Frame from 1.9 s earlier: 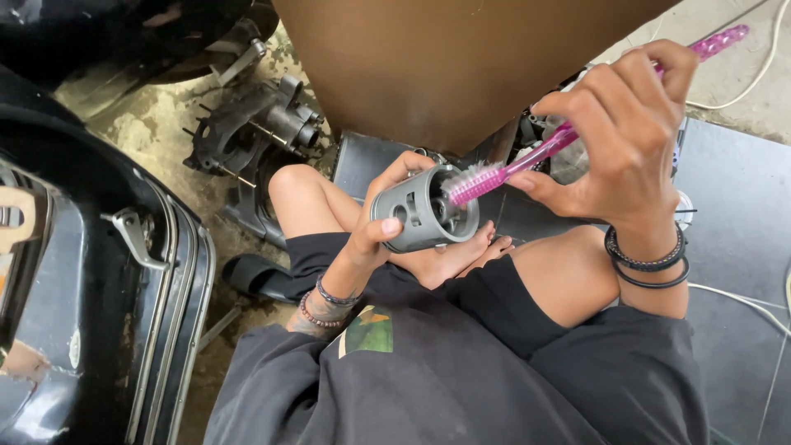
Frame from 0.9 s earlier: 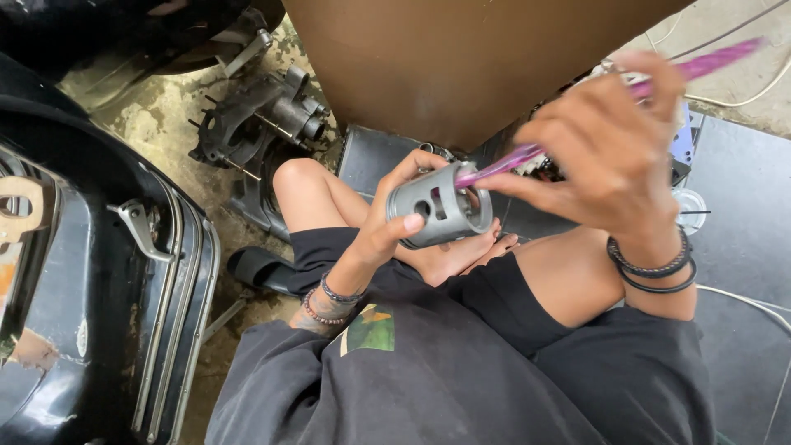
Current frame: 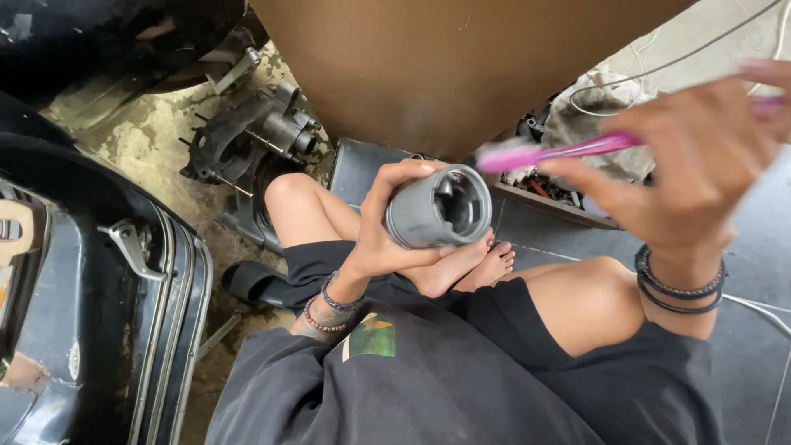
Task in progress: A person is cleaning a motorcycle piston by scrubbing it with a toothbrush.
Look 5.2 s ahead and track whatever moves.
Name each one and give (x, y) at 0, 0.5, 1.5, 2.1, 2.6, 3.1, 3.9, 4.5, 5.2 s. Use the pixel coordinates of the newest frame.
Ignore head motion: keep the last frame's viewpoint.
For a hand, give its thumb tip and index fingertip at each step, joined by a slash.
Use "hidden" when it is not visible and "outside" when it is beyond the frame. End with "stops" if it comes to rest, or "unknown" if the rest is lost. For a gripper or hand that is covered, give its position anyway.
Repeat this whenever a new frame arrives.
gray metal piston: (438, 208) (445, 215) (437, 200) (396, 196) (405, 208) (436, 240) (416, 245) stops
pink toothbrush: (637, 136) (618, 180) (570, 220) (524, 210) (568, 253) (599, 255) (578, 245) (623, 240) (640, 239)
left hand: (452, 250)/(426, 172) (468, 235)/(424, 198) (452, 225)/(412, 170) (400, 244)/(383, 161) (404, 255)/(398, 168) (435, 281)/(440, 198) (422, 281)/(419, 207) (411, 279)/(408, 204) (406, 284)/(415, 207)
right hand: (540, 131)/(610, 133) (527, 187)/(574, 171) (569, 232)/(534, 194) (572, 203)/(550, 192) (600, 276)/(651, 240) (624, 282)/(609, 248) (612, 271)/(610, 232) (773, 304)/(661, 226) (768, 300)/(674, 225)

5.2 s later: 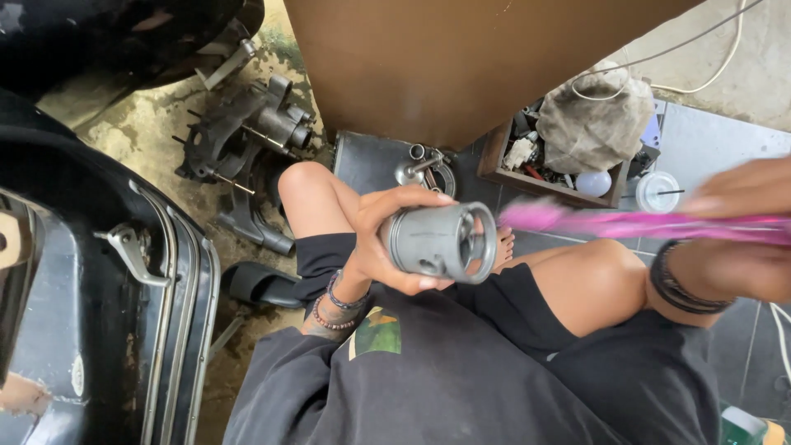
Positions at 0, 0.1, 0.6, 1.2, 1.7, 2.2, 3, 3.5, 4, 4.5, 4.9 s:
gray metal piston: (441, 242) (438, 243) (451, 242) (463, 233) (462, 200) (466, 182) (451, 223) (452, 233) (456, 225) (457, 237) (461, 237)
pink toothbrush: (667, 226) (689, 250) (657, 243) (663, 241) (663, 215) (654, 241) (658, 282) (661, 286) (666, 258) (661, 244) (654, 223)
left hand: (436, 280)/(444, 202) (425, 280)/(440, 203) (444, 281)/(458, 204) (450, 268)/(463, 188) (433, 211)/(456, 136) (454, 236)/(447, 135) (435, 263)/(445, 187) (428, 261)/(456, 199) (433, 253)/(469, 187) (437, 263)/(474, 191) (444, 264)/(473, 199)
right hand: outside/(699, 211) outside/(756, 238) (743, 249)/(723, 235) (689, 272)/(679, 229) (716, 249)/(721, 209) (720, 304)/(723, 256) (750, 295)/(712, 275) (737, 296)/(701, 275) (730, 281)/(716, 264) (740, 254)/(719, 242) (669, 221)/(701, 194)

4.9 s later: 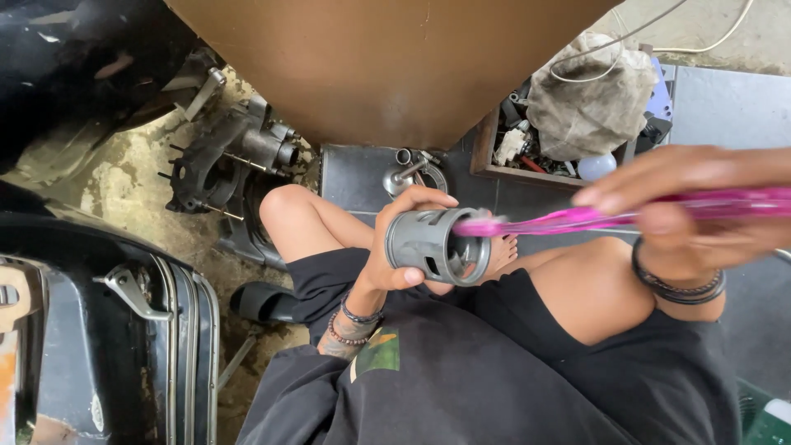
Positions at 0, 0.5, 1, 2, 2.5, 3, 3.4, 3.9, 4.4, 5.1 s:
gray metal piston: (438, 245) (445, 249) (438, 242) (434, 249) (438, 234) (457, 242) (451, 226) (452, 220) (432, 213) (444, 182)
pink toothbrush: (630, 214) (638, 206) (656, 199) (653, 248) (652, 244) (611, 259) (626, 245) (641, 221) (537, 209) (520, 174)
left hand: (420, 276)/(449, 202) (427, 277)/(453, 206) (428, 270)/(442, 199) (414, 270)/(438, 210) (425, 265)/(434, 198) (465, 282)/(443, 213) (464, 266)/(431, 199) (466, 258)/(430, 194) (437, 252)/(412, 185) (595, 427)/(621, 426)
right hand: (648, 209)/(674, 179) (667, 185)/(664, 179) (680, 198)/(745, 154) (698, 251)/(724, 237) (730, 257)/(753, 239) (564, 274)/(599, 248) (584, 258)/(593, 235) (717, 242)/(644, 214) (491, 233)/(458, 208) (486, 202)/(470, 184)

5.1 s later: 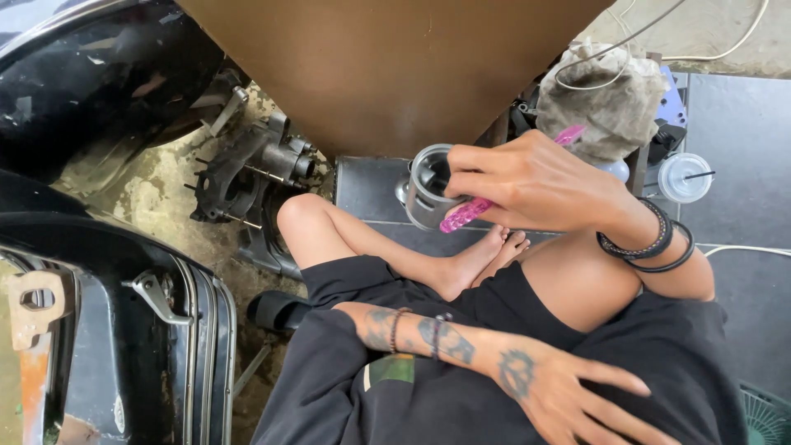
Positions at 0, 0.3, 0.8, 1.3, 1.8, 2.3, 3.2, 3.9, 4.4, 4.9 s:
gray metal piston: (439, 187) (426, 188) (426, 183) (431, 179) (470, 174) (480, 187) (437, 214) (448, 214) (445, 221) (461, 224)
pink toothbrush: (512, 178) (493, 176) (491, 169) (498, 165) (548, 163) (564, 180) (639, 261) (594, 273) (596, 272) (613, 258)
left hand: (597, 434)/(624, 434) (595, 416)/(622, 422) (580, 379)/(609, 390) (586, 382)/(626, 400) (440, 432)/(449, 423) (437, 271)/(421, 219) (451, 228)/(417, 172) (462, 245)/(434, 177) (459, 245)/(432, 177) (470, 242)/(447, 181)
right hand: (481, 206)/(462, 188) (463, 208)/(449, 189) (456, 205)/(446, 185) (461, 196)/(452, 181) (514, 193)/(497, 172) (504, 204)/(513, 189) outside/(740, 287) (583, 323)/(544, 264) (556, 292)/(552, 266) (612, 293)/(613, 257)

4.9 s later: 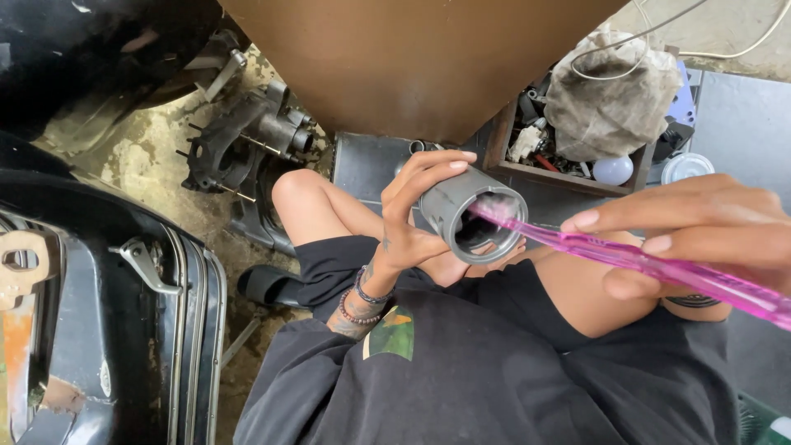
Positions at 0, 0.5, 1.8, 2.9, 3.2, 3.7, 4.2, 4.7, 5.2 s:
gray metal piston: (473, 213) (469, 225) (447, 253) (464, 241) (477, 248) (475, 240) (477, 213) (475, 227) (472, 224)
pink toothbrush: (637, 258) (657, 255) (634, 273) (680, 251) (667, 238) (661, 209) (696, 235) (648, 267) (640, 249)
left hand: (480, 231)/(464, 166) (476, 250)/(460, 176) (425, 289)/(456, 215) (466, 279)/(460, 197) (479, 283)/(474, 204) (482, 270)/(466, 196) (474, 236)/(461, 179) (481, 257)/(460, 184) (480, 243)/(454, 182)
right hand: (631, 294)/(638, 258) (650, 278)/(694, 248) (585, 299)/(608, 270) outside/(771, 240) (614, 264)/(636, 219) (580, 237)/(603, 203) outside/(775, 252) (593, 302)/(600, 249) (561, 262)/(577, 248)

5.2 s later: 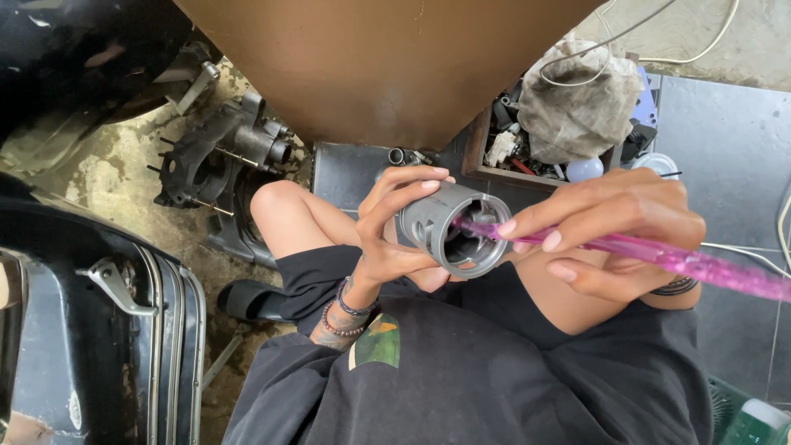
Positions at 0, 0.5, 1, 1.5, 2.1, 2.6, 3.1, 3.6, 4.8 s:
gray metal piston: (455, 226) (457, 229) (448, 218) (448, 230) (448, 218) (446, 210) (442, 222) (451, 237) (452, 241)
pink toothbrush: (618, 247) (635, 251) (603, 273) (611, 285) (608, 275) (628, 259) (639, 244) (636, 275) (631, 275)
left hand: (463, 245)/(435, 185) (462, 246)/(440, 189) (455, 235)/(425, 180) (459, 248)/(428, 183) (456, 238)/(427, 179) (458, 237)/(427, 177) (450, 261)/(426, 182) (455, 274)/(439, 195) (452, 282)/(444, 194)
right hand: (543, 262)/(558, 248) (581, 254)/(607, 245) (534, 265)/(550, 258) (548, 299)/(549, 274) (538, 288)/(539, 256) (570, 267)/(570, 242) (650, 266)/(677, 234) (582, 280)/(583, 259) (615, 288)/(609, 261)

